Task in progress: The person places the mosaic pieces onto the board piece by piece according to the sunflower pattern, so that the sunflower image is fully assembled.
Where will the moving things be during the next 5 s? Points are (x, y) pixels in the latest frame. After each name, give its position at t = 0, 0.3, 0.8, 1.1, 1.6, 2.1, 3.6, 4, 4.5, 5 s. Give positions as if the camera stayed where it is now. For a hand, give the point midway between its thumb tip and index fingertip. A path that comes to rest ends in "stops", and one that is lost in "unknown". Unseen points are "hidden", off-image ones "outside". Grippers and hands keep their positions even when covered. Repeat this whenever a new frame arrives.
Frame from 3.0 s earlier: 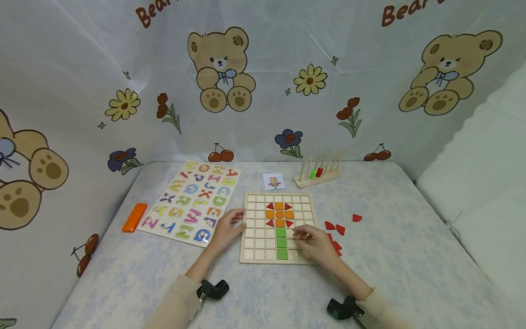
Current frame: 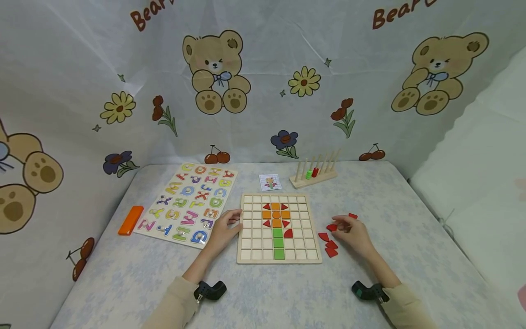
red quarter-circle mosaic piece: (332, 228) (313, 227) (298, 233) stops
red quarter-circle mosaic piece: (353, 216) (353, 216) (353, 216) (353, 216) (353, 216) (352, 217) (289, 241) stops
right hand: (336, 226) (316, 227) (300, 232) (311, 223) (356, 216) (355, 214) (288, 242) (307, 232) (329, 233) (326, 230)

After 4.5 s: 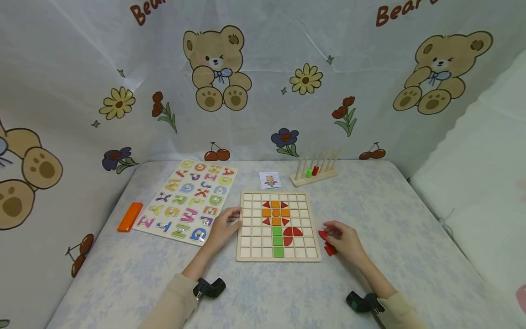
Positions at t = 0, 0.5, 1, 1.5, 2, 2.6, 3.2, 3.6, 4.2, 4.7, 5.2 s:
red quarter-circle mosaic piece: (323, 235) (322, 235) (321, 236) (294, 222) (258, 230) stops
red quarter-circle mosaic piece: (329, 244) (329, 244) (329, 244) (329, 244) (329, 244) (329, 244) (331, 244) (332, 236) (319, 229) (267, 238) (267, 240)
right hand: (329, 232) (326, 229) (325, 232) (299, 220) (261, 228) (267, 226) (333, 240) (336, 237) (321, 228) (269, 239) (267, 240)

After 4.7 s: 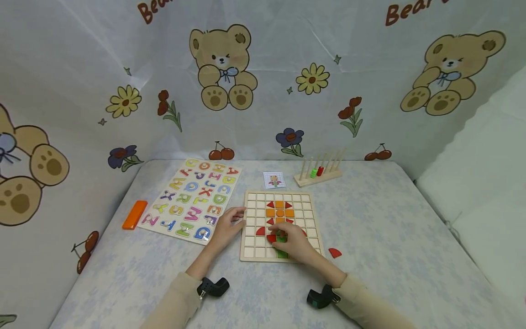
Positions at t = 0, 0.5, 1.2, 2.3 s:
red quarter-circle mosaic piece: (335, 252) (335, 252) hidden (284, 230)
right hand: (273, 239) (271, 240) (318, 237) (284, 230)

